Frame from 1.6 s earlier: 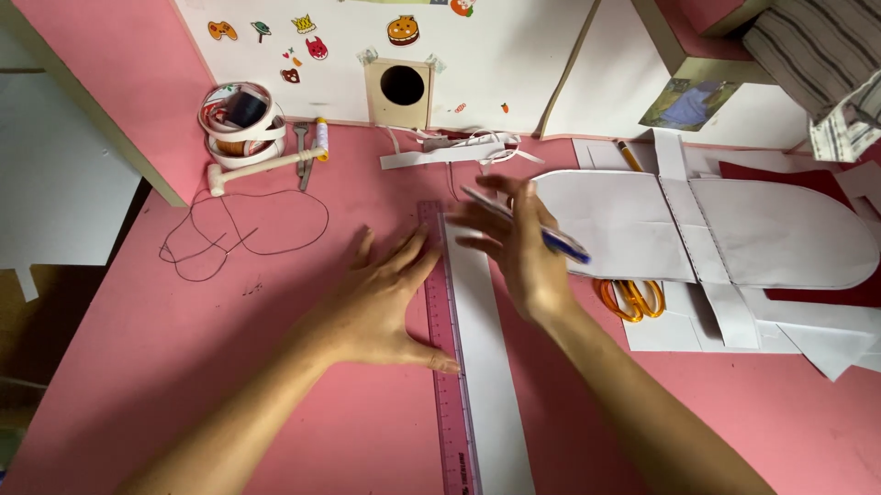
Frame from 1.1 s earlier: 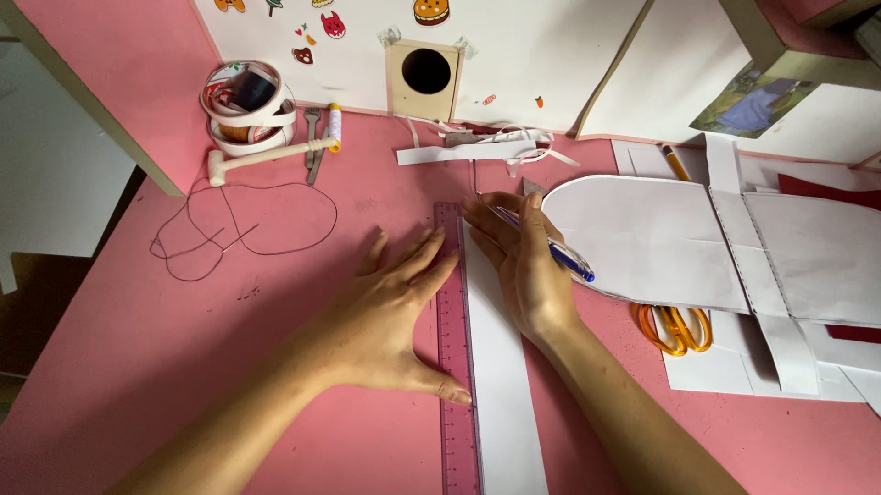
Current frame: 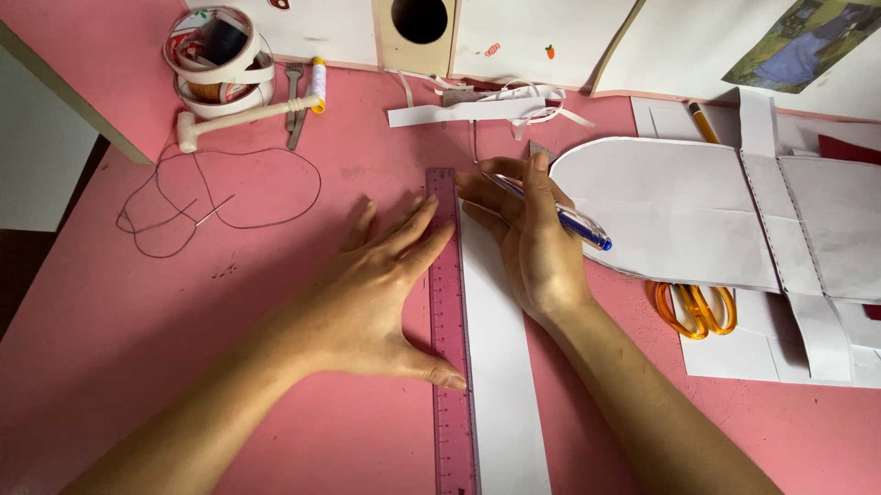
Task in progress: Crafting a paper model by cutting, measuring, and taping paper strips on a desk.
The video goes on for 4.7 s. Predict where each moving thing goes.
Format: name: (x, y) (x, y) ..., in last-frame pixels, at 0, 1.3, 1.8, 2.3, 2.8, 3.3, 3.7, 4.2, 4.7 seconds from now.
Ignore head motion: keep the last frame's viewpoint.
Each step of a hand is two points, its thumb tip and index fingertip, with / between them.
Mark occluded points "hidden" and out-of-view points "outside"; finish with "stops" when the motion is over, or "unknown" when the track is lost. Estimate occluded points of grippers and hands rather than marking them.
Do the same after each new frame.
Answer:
blue ballpoint pen: (556, 213) (565, 203) (564, 204) (563, 204) (556, 208) (558, 320) (556, 316) (539, 210) (524, 184)
right hand: (543, 155)/(486, 169) (570, 154)/(519, 152) (570, 154)/(518, 153) (569, 155)/(515, 153) (560, 159)/(518, 160) (461, 308)/(519, 340) (476, 300)/(528, 339) (482, 202)/(520, 235) (463, 155)/(493, 191)

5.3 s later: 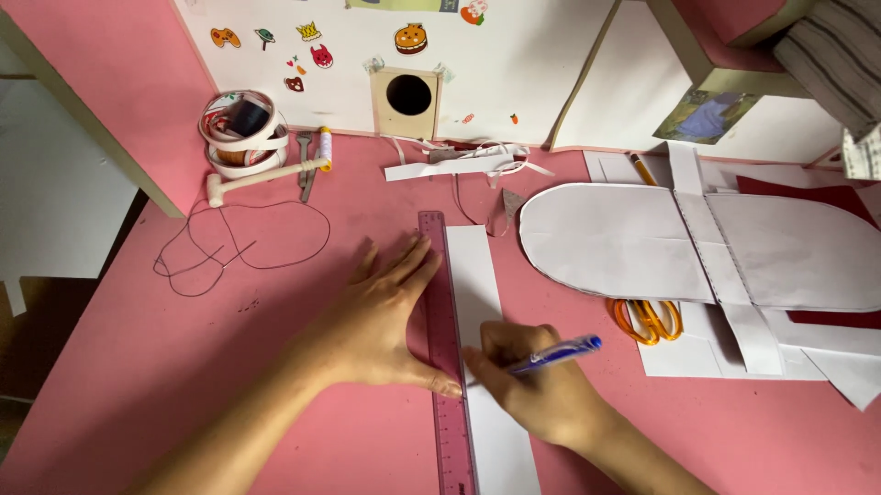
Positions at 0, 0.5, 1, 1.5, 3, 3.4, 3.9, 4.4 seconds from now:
pink transparent ruler: (443, 344) (423, 357) (366, 323) (321, 366) (510, 421) (494, 406) (488, 414) (490, 412)
blue ballpoint pen: (534, 362) (615, 481) (774, 449) (557, 425) (569, 312) stops
long white paper strip: (482, 344) (510, 392) (753, 433) (513, 465) (539, 334) (533, 338) stops
left hand: (456, 399)/(437, 250) (428, 389)/(436, 263) (363, 341)/(338, 360) (348, 355)/(335, 345) (513, 485)/(522, 344) (494, 490)/(509, 341) stops
right hand: (465, 354)/(504, 378) (525, 455)/(566, 461) (764, 420)/(748, 408) (526, 365)/(516, 369) (545, 297)/(559, 272) stops

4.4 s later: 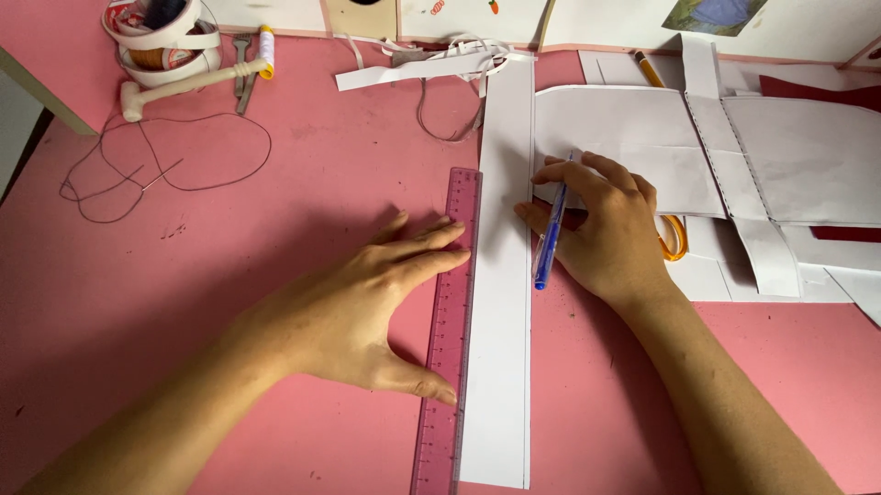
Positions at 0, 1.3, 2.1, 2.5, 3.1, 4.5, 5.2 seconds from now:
pink transparent ruler: (449, 330) (446, 322) (448, 320) (449, 336) (446, 344) (447, 347) (443, 360)
blue ballpoint pen: (553, 227) (556, 229) (642, 217) (583, 174) (590, 400) (551, 180) (540, 324)
left hand: (449, 414)/(469, 250) (444, 413)/(466, 254) (446, 410)/(465, 250) (449, 414)/(467, 252) (449, 415)/(468, 259) (452, 418)/(470, 254) (445, 439)/(470, 237)
right hand: (521, 213)/(536, 180) (525, 214)/(534, 180) (594, 135)/(555, 170) (493, 148)/(510, 166) (462, 385)/(520, 431) (489, 184)/(522, 214) (502, 261)/(497, 225)

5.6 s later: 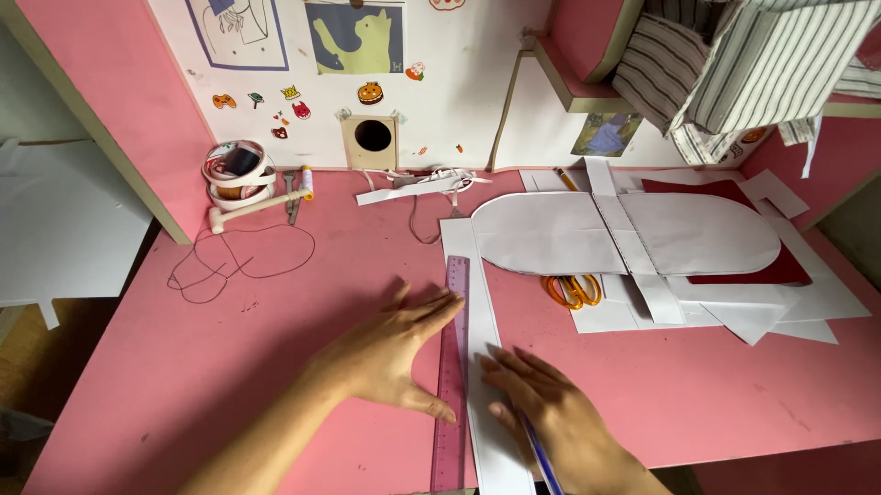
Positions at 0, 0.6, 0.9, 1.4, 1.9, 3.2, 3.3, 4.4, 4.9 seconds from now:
pink transparent ruler: (453, 371) (449, 356) (447, 348) (442, 343) (442, 339) (441, 337) (442, 338) (443, 353) (443, 352)
blue ballpoint pen: (538, 451) (566, 416) (501, 260) (498, 262) (500, 262) (518, 252) (517, 251) (519, 363) (520, 363)
long white paper strip: (483, 351) (487, 371) (482, 357) (476, 342) (475, 339) (470, 333) stops
left hand: (450, 425)/(461, 293) (459, 402)/(450, 291) (455, 394)/(449, 279) (452, 392)/(446, 282) (454, 393)/(447, 282) (452, 397)/(441, 278) stops
right hand: (491, 404)/(479, 369) (504, 347)/(481, 324) (484, 220)/(457, 225) (472, 224)/(449, 232) (474, 223)/(448, 234) (482, 224)/(478, 247) (480, 225)/(477, 247) (459, 361)/(497, 382) (460, 360)/(497, 380)

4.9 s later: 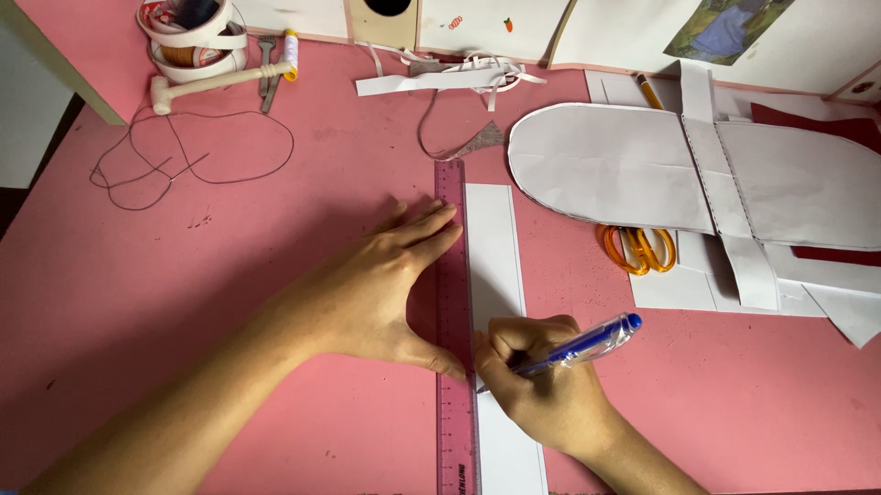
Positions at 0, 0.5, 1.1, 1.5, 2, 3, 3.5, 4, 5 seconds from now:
pink transparent ruler: (454, 322) (452, 321) (451, 317) (452, 316) (453, 315) (453, 311) (451, 310) (453, 309) (374, 219)
blue ballpoint pen: (562, 355) (558, 356) (554, 355) (557, 355) (558, 353) (534, 152) (584, 180) (539, 179) (697, 204)
left hand: (458, 388)/(458, 224) (458, 385)/(458, 226) (458, 383)/(458, 224) (459, 386)/(458, 224) (459, 384)/(458, 226) (457, 386)/(460, 219) (458, 385)/(461, 220) (458, 385)/(462, 220) (375, 251)/(394, 176)
right hand: (476, 335)/(526, 373) (474, 338)/(523, 377) (475, 340)/(521, 375) (475, 340)/(522, 376) (476, 338)/(524, 374) (480, 144)/(501, 177) (508, 144)/(524, 175) (479, 161)/(492, 187) (692, 134)/(622, 148)

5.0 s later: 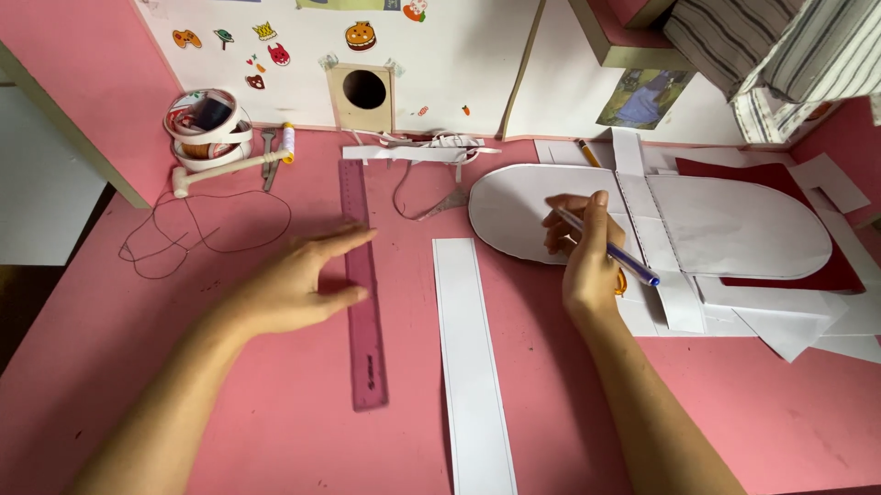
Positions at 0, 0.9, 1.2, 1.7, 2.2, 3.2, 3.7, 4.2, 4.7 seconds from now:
pink transparent ruler: (361, 272) (327, 234) (323, 234) (323, 234) (323, 234) (323, 234) (323, 234) (357, 262) (315, 236)
blue ballpoint pen: (607, 246) (580, 221) (571, 221) (567, 216) (558, 218) (502, 191) (503, 169) stops
long white paper strip: (469, 371) (469, 371) (469, 371) (457, 367) (439, 332) (412, 336) (412, 337) (511, 352) (514, 339)
left hand: (358, 299)/(373, 237) (355, 264)/(371, 226) (482, 481)/(530, 381) (450, 421)/(462, 336) (439, 370)/(432, 293) (435, 392)/(425, 312) (441, 385)/(436, 324) (383, 297)/(379, 258) (336, 265)/(342, 242)
right hand: (602, 192)/(555, 204) (598, 191)/(572, 196) (582, 193)/(571, 205) (573, 193)/(571, 210) (565, 195)/(557, 205) (505, 170)/(500, 182) (523, 357)/(509, 294) (672, 427)/(684, 411) (752, 394)/(752, 359)

